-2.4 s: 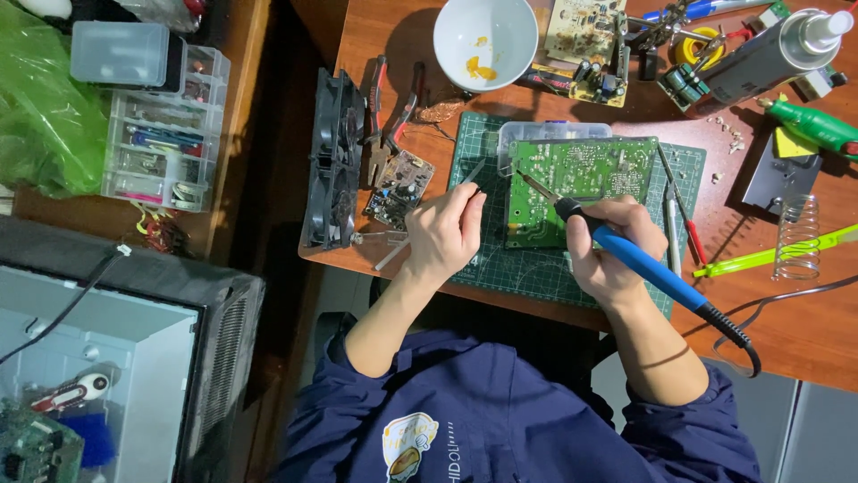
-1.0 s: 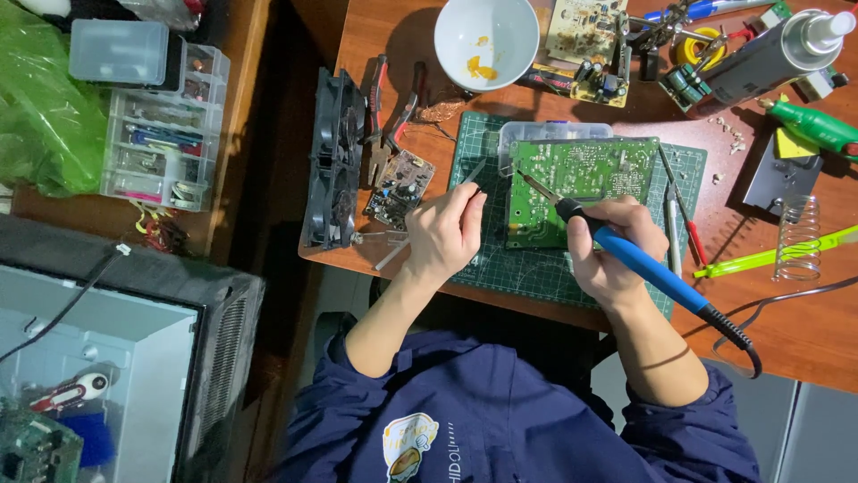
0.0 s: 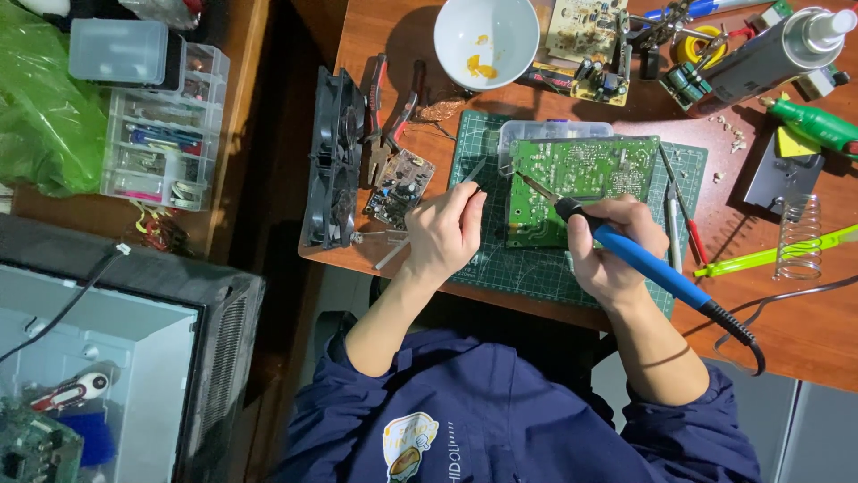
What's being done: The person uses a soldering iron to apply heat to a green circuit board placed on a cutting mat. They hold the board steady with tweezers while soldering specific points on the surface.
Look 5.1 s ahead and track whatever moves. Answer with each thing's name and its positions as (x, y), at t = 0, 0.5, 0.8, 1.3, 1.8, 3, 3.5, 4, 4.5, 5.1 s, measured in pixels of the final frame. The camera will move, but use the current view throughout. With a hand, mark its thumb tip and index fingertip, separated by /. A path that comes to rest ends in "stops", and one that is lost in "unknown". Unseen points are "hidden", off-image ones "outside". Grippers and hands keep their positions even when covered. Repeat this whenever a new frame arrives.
blue soldering iron: (634, 254) (633, 254) (634, 253) (636, 253) (644, 261) (715, 284) (701, 303) (698, 299) stops
left hand: (483, 195)/(479, 194) (484, 195)/(479, 194) (484, 195)/(480, 193) (484, 195)/(479, 192) (484, 196)/(481, 192) (483, 190)/(479, 186) (487, 200)/(487, 194) (489, 199)/(490, 191) stops
right hand: (578, 215)/(586, 211) (579, 214)/(587, 212) (579, 215)/(585, 212) (580, 216)/(588, 212) (591, 214)/(602, 214) (653, 228)/(660, 245) (636, 241)/(644, 247) (631, 240)/(642, 243) stops

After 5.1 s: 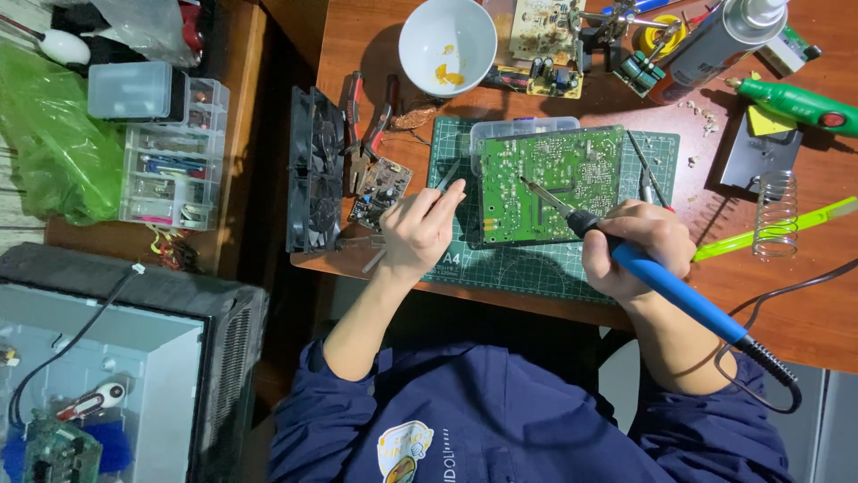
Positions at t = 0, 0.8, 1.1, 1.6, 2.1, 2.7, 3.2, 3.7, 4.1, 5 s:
left hand: (461, 197)/(464, 187) (453, 186)/(465, 179) (460, 187)/(465, 180) (463, 194)/(465, 190) (463, 187)/(465, 181) (464, 189)/(462, 185) (473, 195)/(468, 188) (448, 177)/(449, 177) (439, 177)/(442, 170) (478, 213)/(474, 204)
right hand: (589, 224)/(599, 227) (587, 222)/(598, 224) (589, 224)/(599, 226) (590, 224)/(600, 225) (590, 221)/(600, 226) (591, 221)/(599, 224) (589, 222)/(599, 224) (589, 222)/(598, 225) (587, 221)/(597, 223) (609, 213)/(616, 216)

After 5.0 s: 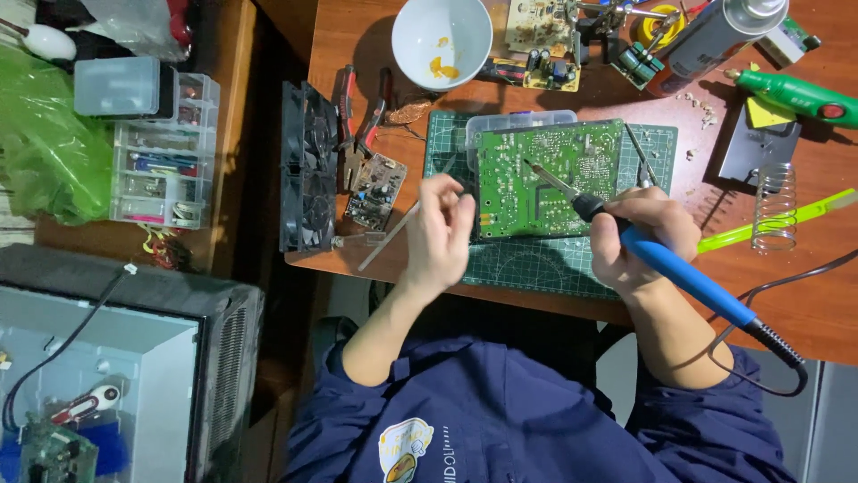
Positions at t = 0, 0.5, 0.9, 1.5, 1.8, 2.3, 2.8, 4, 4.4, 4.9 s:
blue soldering iron: (665, 262) (676, 268) (669, 269) (666, 268) (667, 271) (687, 270) (683, 271) (626, 232) (623, 227) (608, 223)
left hand: (473, 209)/(469, 200) (530, 260)/(540, 247) (527, 255)/(534, 244) (531, 261)/(549, 244) (532, 262)/(552, 242) (541, 262)/(562, 247) (540, 268)/(561, 250) (440, 187)/(448, 183) stops
right hand: (606, 207)/(613, 210) (609, 211)/(616, 214) (599, 214)/(606, 216) (597, 214)/(606, 215) (597, 219)/(605, 220) (616, 217)/(623, 214) (613, 215)/(620, 215) (569, 199)/(582, 183) (562, 208)/(570, 179) (549, 200)/(561, 185)

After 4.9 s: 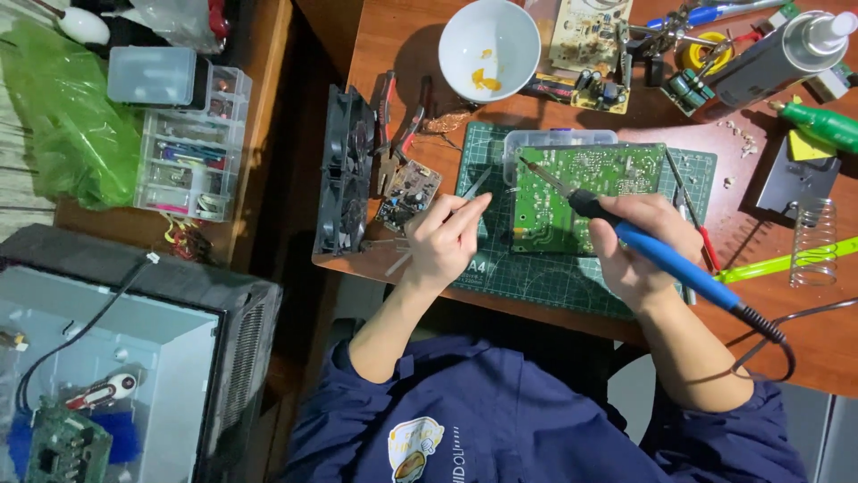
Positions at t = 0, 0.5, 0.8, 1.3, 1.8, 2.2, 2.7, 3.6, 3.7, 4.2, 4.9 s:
blue soldering iron: (657, 251) (650, 265) (645, 269) (635, 269) (634, 267) (635, 266) (635, 266) (633, 267) (634, 266) (630, 270) (627, 273)
right hand: (596, 223)/(608, 208) (590, 220)/(599, 218) (590, 223)/(597, 225) (582, 222)/(584, 220) (582, 221)/(586, 219) (583, 222)/(588, 221) (584, 223)/(587, 221) (581, 224)/(586, 223) stops

